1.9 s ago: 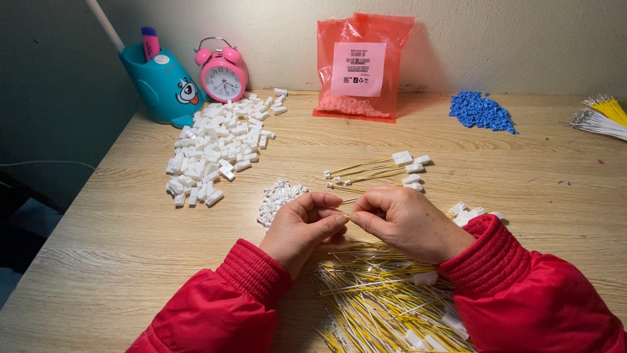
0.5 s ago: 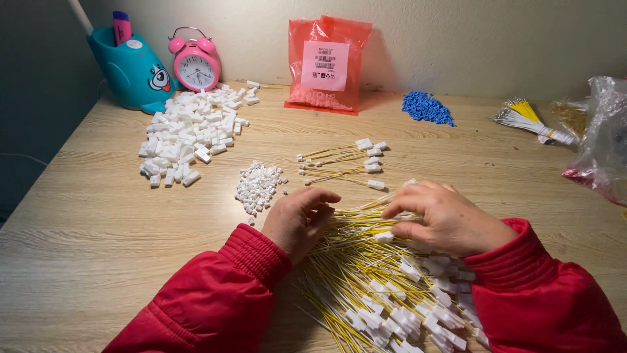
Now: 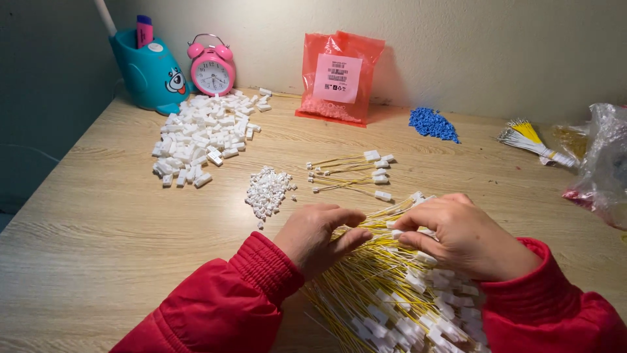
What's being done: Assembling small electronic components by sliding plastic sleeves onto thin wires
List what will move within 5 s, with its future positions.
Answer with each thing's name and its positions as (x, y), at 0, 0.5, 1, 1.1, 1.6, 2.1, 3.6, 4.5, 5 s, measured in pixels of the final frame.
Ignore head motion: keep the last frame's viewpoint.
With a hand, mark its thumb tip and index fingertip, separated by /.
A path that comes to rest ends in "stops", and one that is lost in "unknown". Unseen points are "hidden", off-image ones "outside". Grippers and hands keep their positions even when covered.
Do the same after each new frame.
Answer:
yellow and white wire pair with white plug: (362, 228) (380, 209) (334, 201) (328, 200) (334, 188) (325, 189) stops
left hand: (368, 235)/(364, 223) (339, 214)/(340, 217) (328, 204)/(331, 206) (324, 201)/(327, 202) (327, 201)/(326, 182) (320, 191)/(319, 187) (319, 190)/(320, 188) (318, 191)/(320, 195) (315, 186)/(320, 191)
right hand: (398, 240)/(397, 234) (433, 209)/(425, 208) (332, 200)/(321, 201) (329, 206)/(318, 205) (340, 188)/(339, 194) (327, 192)/(325, 198) (333, 190)/(333, 195) stops

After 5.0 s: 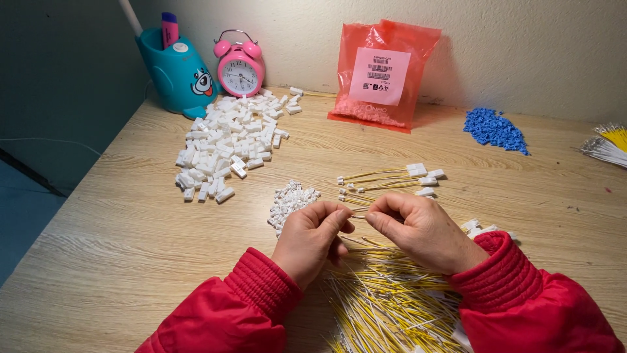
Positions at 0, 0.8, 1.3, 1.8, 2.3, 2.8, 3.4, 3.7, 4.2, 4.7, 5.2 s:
left hand: (346, 210)/(352, 215) (350, 214)/(355, 219) (351, 216)/(355, 223) (296, 218)/(296, 210) (324, 215)/(317, 220) (346, 216)/(344, 208) (346, 219)/(346, 212) (348, 221)/(348, 214) (351, 224)/(350, 216) (353, 218)/(353, 216) (356, 218)/(356, 217)

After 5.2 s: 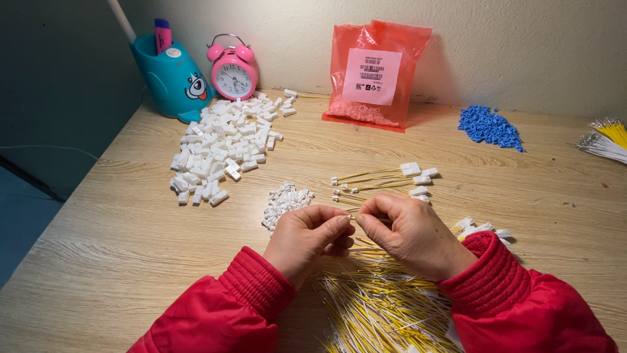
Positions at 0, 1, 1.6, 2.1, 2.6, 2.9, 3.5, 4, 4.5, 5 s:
yellow and white wire pair with white plug: (357, 218) (375, 212) (373, 211) (380, 176) stops
small white plastic connector sleeve: (350, 217) hidden (320, 205) (330, 174) stops
yellow and white wire pair with white plug: hidden hidden hidden hidden (405, 251) (405, 251) (405, 251) (405, 220) (395, 235) (387, 218)
left hand: (349, 219)/(350, 217) (339, 213)/(330, 190) (381, 276)/(380, 268) (380, 275)/(385, 265) (381, 276)/(383, 268) (381, 276)/(381, 268) (381, 276)/(383, 270) (373, 244)/(365, 210) (378, 247)/(379, 248) (349, 225)/(349, 229)
right hand: (361, 217)/(362, 222) (428, 233)/(422, 230) (453, 228)/(430, 229) (438, 196)/(419, 188) (466, 236)/(452, 235) (467, 236)/(463, 236) (441, 241)/(434, 230) (449, 224)/(445, 219) (427, 235)/(421, 225) (428, 200)/(420, 198)

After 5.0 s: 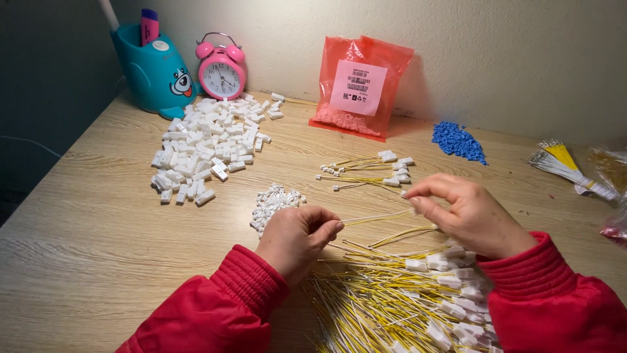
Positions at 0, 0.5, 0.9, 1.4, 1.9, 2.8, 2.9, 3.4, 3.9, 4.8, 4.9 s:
yellow and white wire pair with white plug: (377, 218) (345, 223) (346, 218) (346, 222) (347, 220) (347, 223) (347, 222) (346, 218) (348, 217) (346, 222) (344, 223)
left hand: (340, 225)/(339, 229) (338, 220)/(340, 213) (339, 221)/(341, 212) (339, 224)/(340, 228) (338, 221)/(343, 224) (338, 217)/(337, 226) (337, 216)/(338, 226) (337, 217)/(338, 225) (338, 214)/(339, 223) (338, 217)/(338, 231) (337, 217)/(338, 230)
right hand: (415, 202)/(406, 200) (348, 223)/(345, 231) (353, 223)/(352, 234) (353, 228)/(344, 229) (353, 222)/(353, 228) (352, 223)/(356, 235) (353, 221)/(354, 232) (353, 219)/(353, 225) (353, 217)/(356, 228) (351, 223)/(352, 230) (349, 226)/(347, 232)

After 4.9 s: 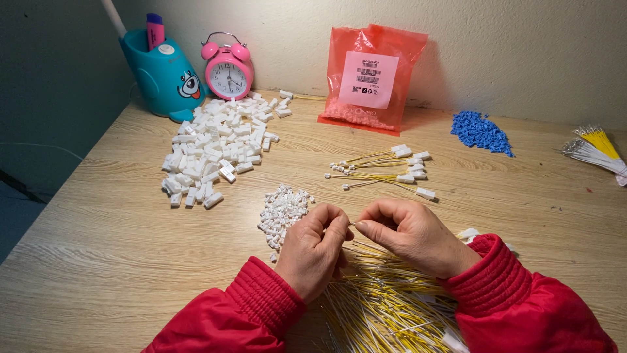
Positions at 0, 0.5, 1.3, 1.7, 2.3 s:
left hand: (346, 218)/(348, 232) (346, 218)/(348, 230) (313, 192)/(314, 186) (309, 201)/(311, 194) (335, 205)/(329, 204)

